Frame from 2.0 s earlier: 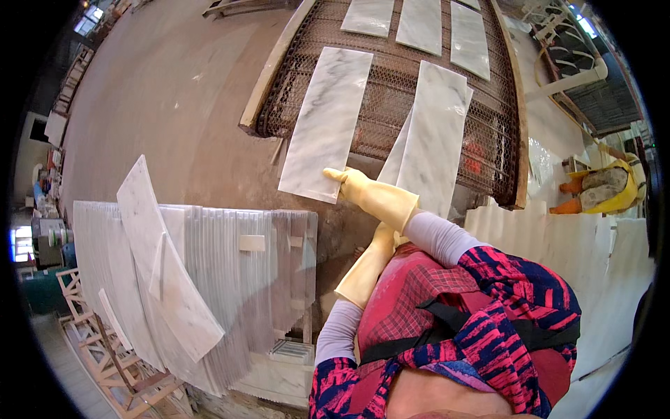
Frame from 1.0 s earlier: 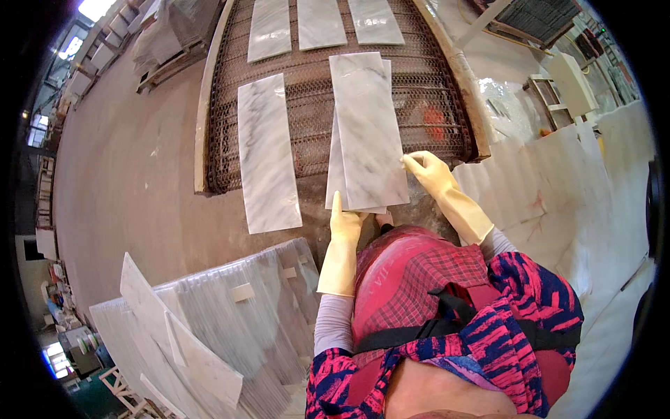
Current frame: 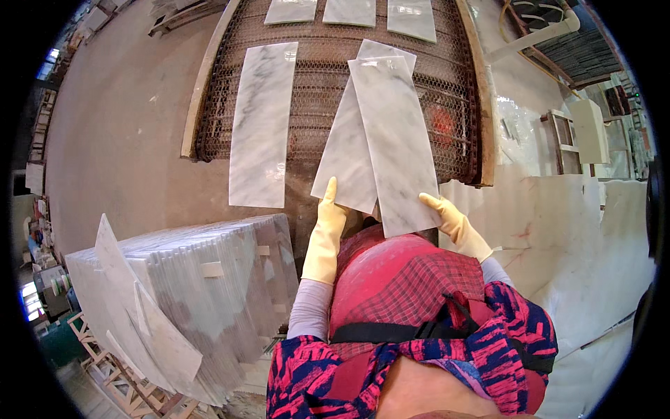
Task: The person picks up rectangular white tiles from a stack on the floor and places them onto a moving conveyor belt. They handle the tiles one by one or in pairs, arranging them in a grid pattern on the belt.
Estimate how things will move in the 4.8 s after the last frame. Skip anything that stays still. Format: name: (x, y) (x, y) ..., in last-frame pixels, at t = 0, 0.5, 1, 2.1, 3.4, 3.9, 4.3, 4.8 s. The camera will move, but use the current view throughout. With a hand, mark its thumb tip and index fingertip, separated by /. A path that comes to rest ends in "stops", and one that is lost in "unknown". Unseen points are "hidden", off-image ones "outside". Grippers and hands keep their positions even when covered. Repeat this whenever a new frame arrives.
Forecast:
white marble tile: (345, 147) (346, 141) (345, 141) (341, 141) (329, 120) stops
white marble tile with grey streaks: (395, 144) (398, 143) (399, 141) (398, 147) (419, 127) (409, 125) (406, 129) (404, 128)
left hand: (344, 189)/(343, 179) (340, 185)/(346, 179) (335, 180)/(344, 173) (325, 172)/(335, 179) (319, 187)/(320, 181) (356, 188)/(373, 186) (368, 190)/(381, 190) (360, 195)/(372, 189)
right hand: (423, 195)/(412, 195) (420, 197)/(412, 194) (425, 196)/(417, 191) (432, 189)/(416, 181) (438, 178)/(429, 173) (418, 178)/(409, 175) (416, 180)/(405, 177) (422, 183)/(409, 187)

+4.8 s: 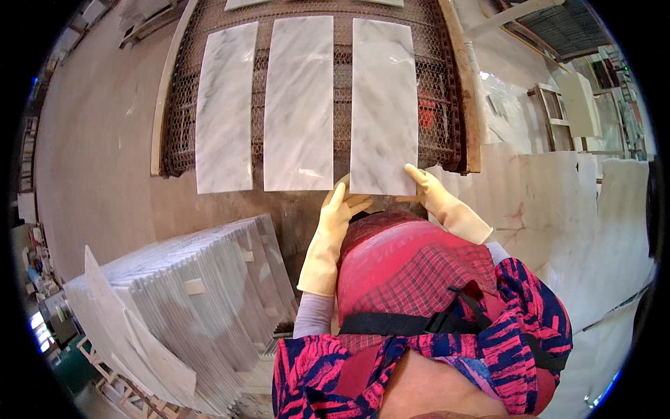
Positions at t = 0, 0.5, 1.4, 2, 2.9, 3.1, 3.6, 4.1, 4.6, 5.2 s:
left hand: (342, 184)/(355, 177) (318, 202)/(330, 191) (337, 234)/(348, 240) (361, 280)/(361, 279) (422, 326)/(422, 319) (414, 337)/(414, 331) (413, 359)/(412, 351) (416, 374)/(416, 367) (417, 384)/(416, 377) (383, 412)/(383, 407)
right hand: (410, 164)/(397, 170) (435, 179)/(426, 195) (349, 227)/(344, 234) (350, 262)/(349, 266) (332, 319)/(335, 307) (324, 299)/(331, 290) (314, 317)/(320, 309) (312, 351)/(318, 344) (330, 389)/(332, 384) (318, 415)/(318, 408)

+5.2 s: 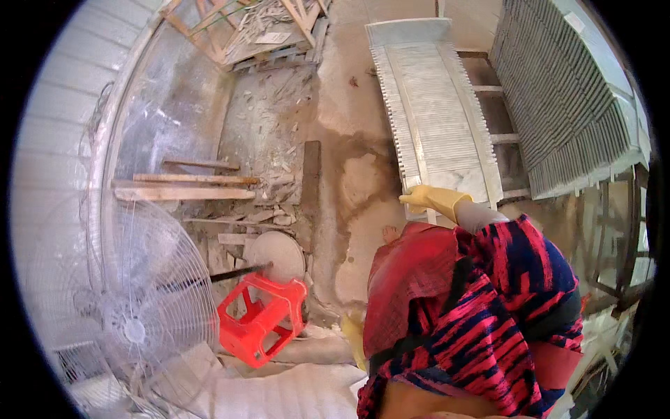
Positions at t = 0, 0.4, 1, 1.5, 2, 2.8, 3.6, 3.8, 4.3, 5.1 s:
pale grey-white marble tile: (409, 31) (409, 31) (409, 31) (409, 31) (419, 34) (413, 40) (382, 46) (382, 45) (383, 50) (386, 35)
pale white marble tile: hidden hidden hidden hidden (417, 28) (413, 34) (378, 40) (379, 40) (379, 43) (386, 27)
long thin white spacer strips: (468, 120) (468, 120) (468, 120) (468, 120) (468, 120) (450, 118) (402, 115) (400, 116) (395, 110) (374, 114)
left hand: (350, 307)/(352, 306) (319, 255)/(323, 255) (292, 141)/(297, 145) (346, 78)/(350, 84) (401, 32)/(399, 25) (402, 38)/(398, 37) (368, 42)/(364, 45) (368, 42)/(364, 45) (367, 49)/(364, 50) (365, 33)/(367, 34)
right hand: (402, 200)/(406, 200) (420, 177)/(422, 183) (410, 130)/(408, 139) (438, 175)/(434, 183) (399, 115)/(393, 126) (436, 78)/(451, 76) (403, 85)/(408, 81) (404, 86)/(408, 82) (404, 84)/(407, 80) (384, 96)/(386, 98)

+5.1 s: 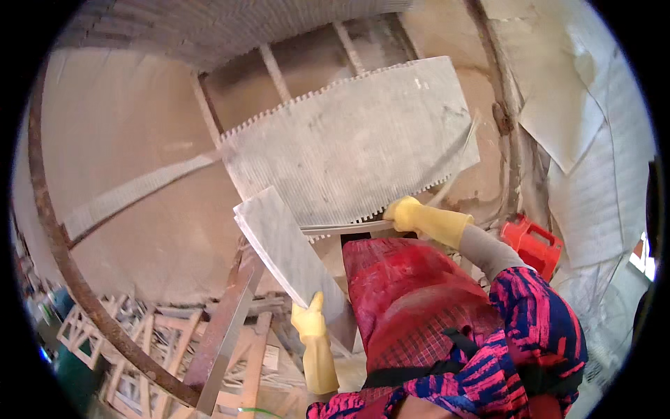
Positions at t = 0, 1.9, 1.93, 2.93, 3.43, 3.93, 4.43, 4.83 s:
pale grey-white marble tile: (293, 257) (522, 149) (522, 149) (512, 54) (481, 22) outside outside outside
pale white marble tile: (270, 260) (502, 128) (501, 128) (490, 47) (461, 22) (465, 8) outside outside
long thin white spacer strips: (382, 224) (583, 140) (583, 138) (581, 30) outside hidden hidden hidden
left hand: (320, 294)/(305, 286) (511, 167)/(500, 162) (511, 167)/(500, 162) (515, 80)/(504, 81) (492, 50)/(480, 55) (503, 31)/(492, 35) outside outside
right hand: (396, 226)/(391, 222) (592, 164)/(589, 154) (593, 161)/(590, 151) (595, 39)/(591, 31) unknown

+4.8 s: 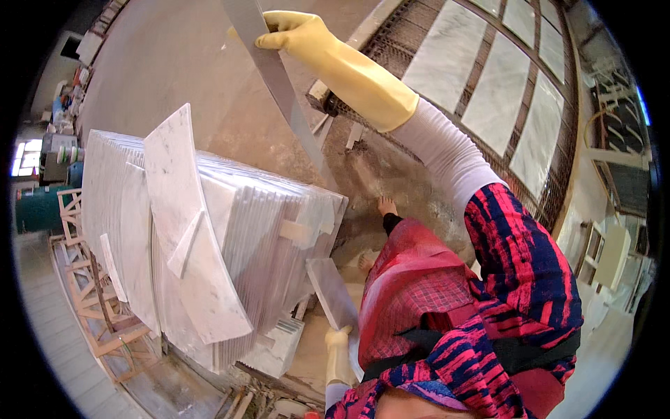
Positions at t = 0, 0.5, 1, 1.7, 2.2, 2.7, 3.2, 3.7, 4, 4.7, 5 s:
pale grey-white marble tile: (335, 299) (344, 295) (344, 287) (374, 279) (447, 234) (449, 223) (443, 218) (447, 228) (448, 229) (451, 234) (459, 236)
pale white marble tile: (322, 299) (333, 300) (332, 290) (357, 264) (432, 213) (444, 226) (436, 222) (405, 247) (403, 249) (405, 241) (410, 233)
long thin white spacer strips: (267, 58) (310, 35) hidden hidden hidden hidden hidden hidden hidden hidden hidden
left hand: (351, 328)/(342, 324) (362, 320)/(355, 319) (359, 315)/(351, 313) (369, 315)/(362, 303) (437, 250)/(436, 236) (410, 225)/(413, 226) (369, 266)/(388, 260) (382, 265)/(399, 260) (387, 262)/(398, 256) (382, 255)/(395, 250) (382, 254)/(392, 245)
right hand: (251, 47)/(245, 32) outside (363, 131)/(352, 119) (385, 282)/(372, 280) (465, 230)/(454, 223) (470, 220)/(458, 219) (467, 217)/(453, 215) (443, 265)/(434, 261) (436, 275)/(429, 271) (455, 275)/(444, 271) (457, 280)/(441, 274)

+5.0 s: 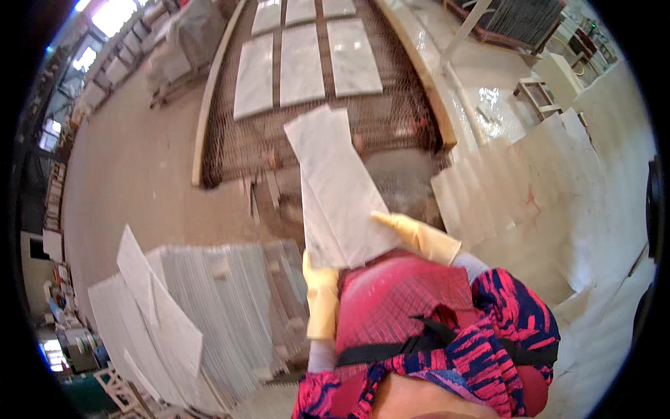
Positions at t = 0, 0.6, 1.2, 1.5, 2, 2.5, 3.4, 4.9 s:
pale grey-white marble tile: (341, 186) (336, 187) (337, 182) (349, 186) (391, 171) (383, 176) (372, 170) (373, 167)
pale white marble tile: (319, 222) (311, 223) (316, 218) (316, 213) (308, 187) (287, 192) (300, 183) (306, 176)
left hand: (309, 254)/(317, 243) (336, 256)/(319, 242) (339, 255)/(318, 239) (337, 251)/(315, 237) (276, 233)/(285, 224) (264, 242)/(270, 231) (297, 245)/(294, 236) (293, 234)/(295, 227)
right hand: (374, 220)/(366, 229) (363, 227)/(357, 237) (361, 221)/(355, 219) (379, 219)/(371, 216) (414, 213)/(408, 211) (405, 207)/(396, 205) (388, 212)/(380, 214) (391, 210)/(384, 210)

